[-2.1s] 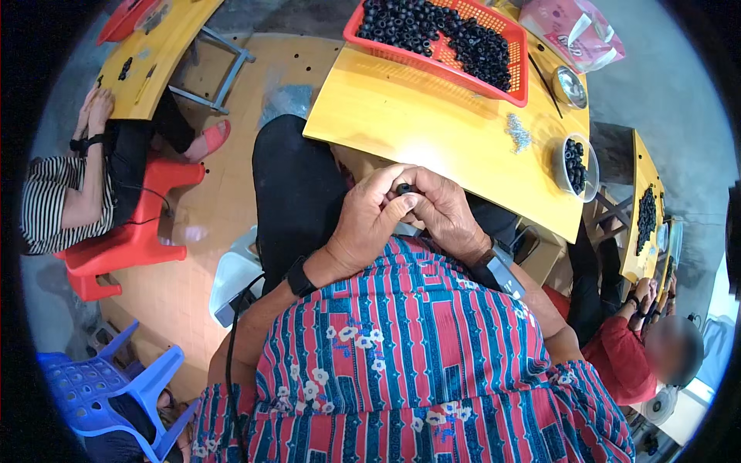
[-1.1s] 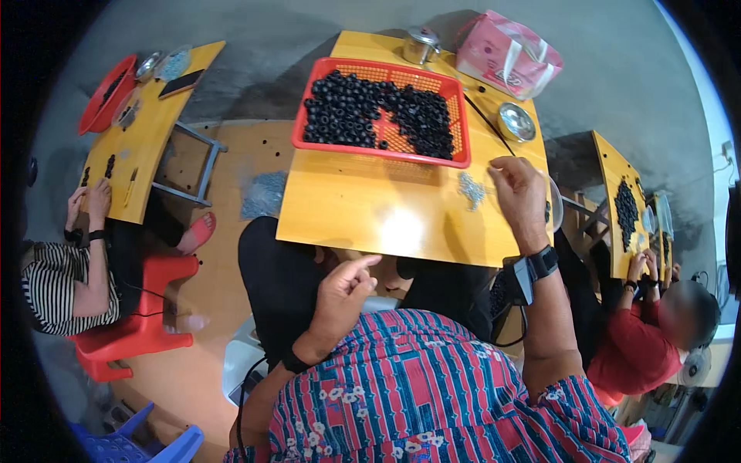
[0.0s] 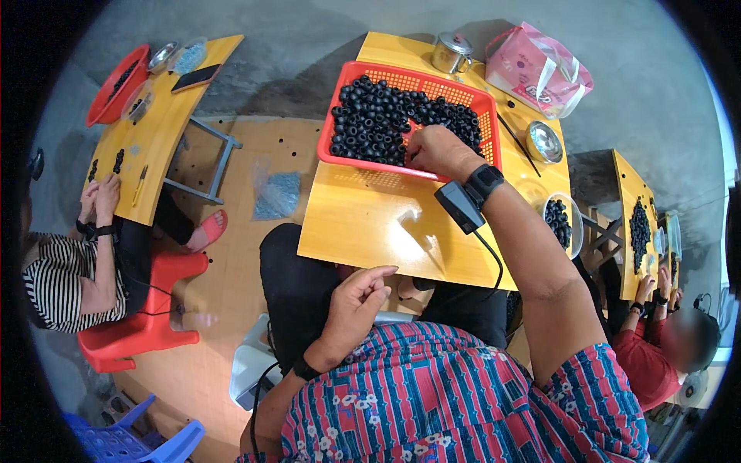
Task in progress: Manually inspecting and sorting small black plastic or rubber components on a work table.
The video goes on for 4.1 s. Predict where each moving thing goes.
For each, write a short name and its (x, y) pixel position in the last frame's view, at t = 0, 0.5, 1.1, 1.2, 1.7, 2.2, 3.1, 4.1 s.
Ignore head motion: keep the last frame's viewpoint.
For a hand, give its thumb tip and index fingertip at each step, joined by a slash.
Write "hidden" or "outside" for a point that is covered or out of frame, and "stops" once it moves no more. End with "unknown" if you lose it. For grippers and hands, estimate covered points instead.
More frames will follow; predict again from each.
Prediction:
round black plastic shell: hidden (410, 233) (381, 279) (381, 276) (381, 272) (381, 273) (380, 276) (386, 289)
left hand: (384, 293)/(391, 272) (385, 276)/(393, 261) (373, 280)/(384, 272) (375, 280)/(384, 272) (379, 275)/(385, 269) (377, 277)/(383, 272) (378, 281)/(383, 274) (382, 291)/(388, 285)
right hand: (417, 163)/(414, 156) (417, 242)/(411, 228) (388, 286)/(382, 275) (391, 282)/(384, 269) (459, 164)/(456, 159) (412, 161)/(405, 156) (436, 153)/(436, 149) (493, 242)/(495, 235)

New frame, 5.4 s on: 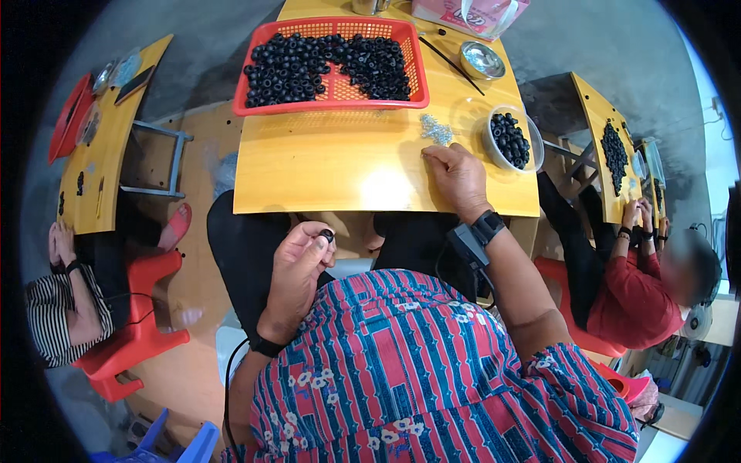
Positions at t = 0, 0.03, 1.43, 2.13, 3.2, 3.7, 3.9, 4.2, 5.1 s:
round black plastic shell: (326, 235) (327, 234) (332, 216) hidden (330, 224) (330, 223) stops
tiny silver metal spring: (424, 152) (424, 152) (337, 211) hidden (331, 224) (332, 223) stops
left hand: (322, 238)/(328, 232) (321, 238)/(328, 232) (328, 220)/(335, 216) (336, 233)/(344, 222) (326, 231)/(334, 219) stops
right hand: (431, 160)/(430, 153) (430, 160)/(429, 154) (350, 224)/(344, 203) (332, 226)/(338, 222) (372, 183)/(356, 204) (366, 197)/(348, 203) (365, 203)/(345, 209) stops

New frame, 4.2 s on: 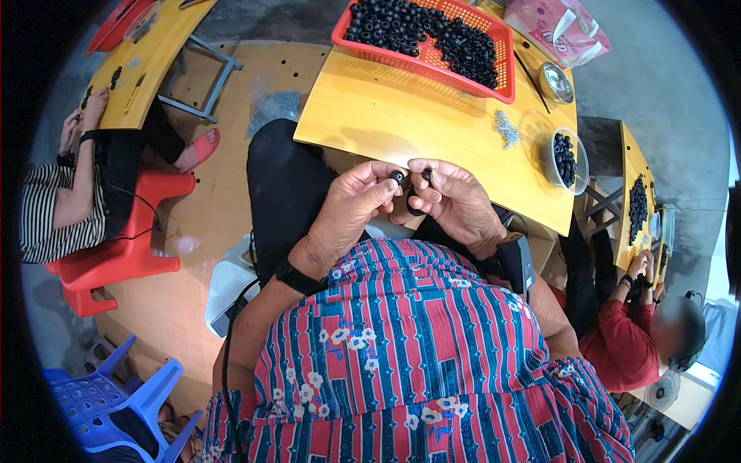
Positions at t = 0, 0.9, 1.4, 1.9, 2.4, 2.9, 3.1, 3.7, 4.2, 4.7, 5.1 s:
small black plastic insert: (426, 174) (423, 173) (419, 177) (418, 178) (414, 176) (411, 178) (412, 177) (411, 179) stops
right hand: (437, 171)/(415, 165) (431, 172)/(416, 163) (429, 176)/(418, 168) (426, 176)/(418, 167) (422, 175)/(414, 166) (420, 178)/(413, 169) stops

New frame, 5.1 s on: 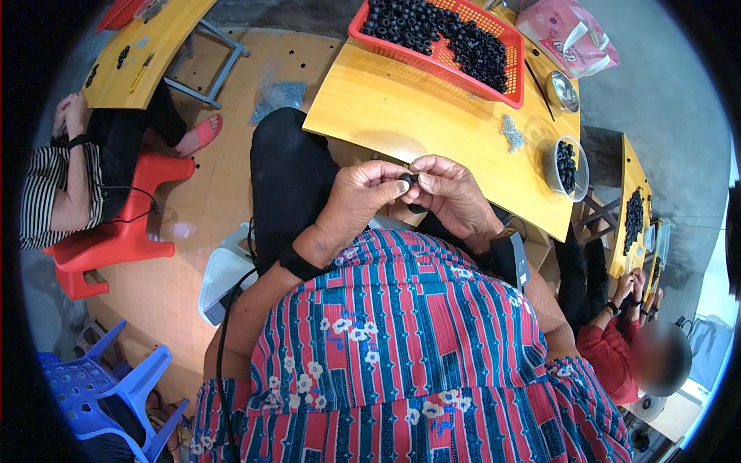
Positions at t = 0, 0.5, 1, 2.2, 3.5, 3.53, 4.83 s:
round black plastic shell: (406, 178) (409, 178) (408, 178) (412, 188) (422, 161) (431, 156) hidden
small black plastic insert: (415, 178) (417, 178) (416, 178) (419, 188) (426, 163) (435, 158) hidden
left hand: (405, 184)/(410, 174) (406, 186)/(413, 175) (404, 186)/(407, 171) (406, 196)/(411, 182) (405, 179)/(414, 158) (401, 179)/(411, 158) (396, 195)/(409, 175)
right hand: (423, 173)/(413, 168) (427, 175)/(412, 185) (428, 173)/(413, 190) (425, 183)/(410, 195) (431, 163)/(417, 165) (441, 156)/(426, 156) (461, 68)/(459, 62)

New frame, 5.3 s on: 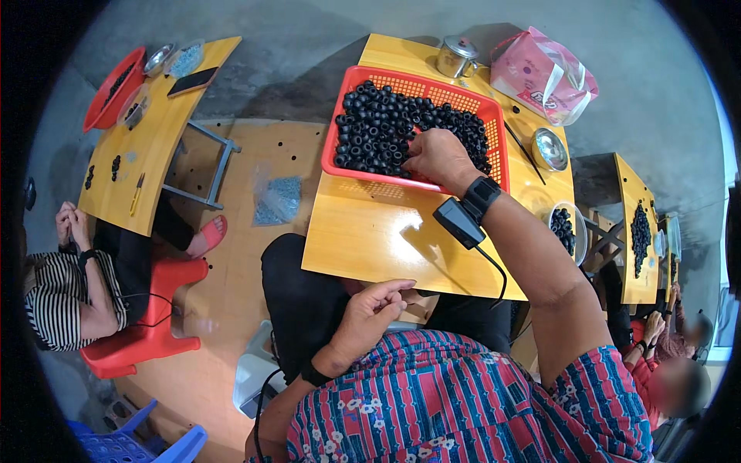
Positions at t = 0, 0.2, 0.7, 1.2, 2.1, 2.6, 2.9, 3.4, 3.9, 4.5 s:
round black plastic shell: hidden hidden (427, 160) (384, 280) (395, 297) (392, 296) stops
left hand: (402, 307)/(411, 284) (401, 307)/(411, 285) (398, 305)/(405, 283) (380, 285)/(386, 272) (392, 298)/(400, 295) (389, 299)/(399, 295) (389, 299)/(397, 295) (387, 298)/(395, 293) stops
right hand: (409, 165)/(417, 160) (409, 164)/(417, 160) (431, 171)/(433, 159) (401, 294)/(402, 282) (502, 245)/(499, 239) (485, 250)/(489, 240) stops

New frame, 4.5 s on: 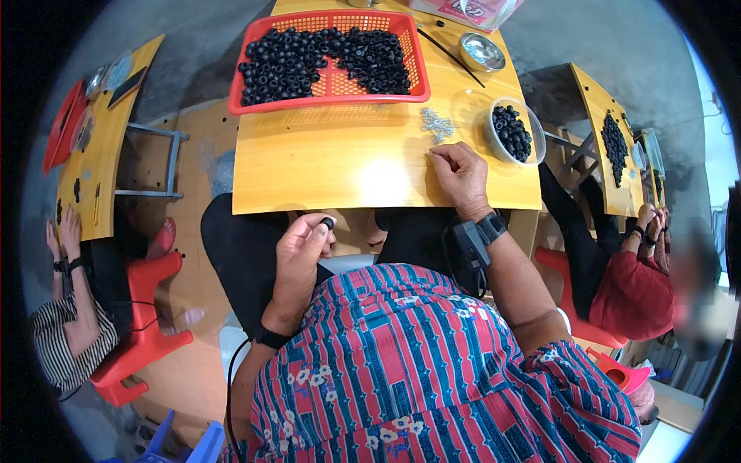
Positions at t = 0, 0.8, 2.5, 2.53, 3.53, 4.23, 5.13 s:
round black plastic shell: (326, 222) (347, 228) (347, 232) (347, 231) (349, 234) (344, 234) (340, 238)
tiny silver metal spring: (430, 152) (346, 226) (350, 230) (350, 229) (350, 232) (345, 233) (341, 236)
left hand: (322, 225)/(333, 219) (343, 237)/(344, 229) (349, 240)/(343, 230) (349, 239)/(343, 230) (349, 243)/(347, 230) (347, 241)/(341, 231) (343, 248)/(339, 236)
right hand: (436, 156)/(436, 154) (366, 222)/(359, 215) (354, 224)/(354, 225) (354, 224)/(354, 225) (351, 218)/(349, 219) (389, 91)/(389, 86) (368, 92)/(368, 89)

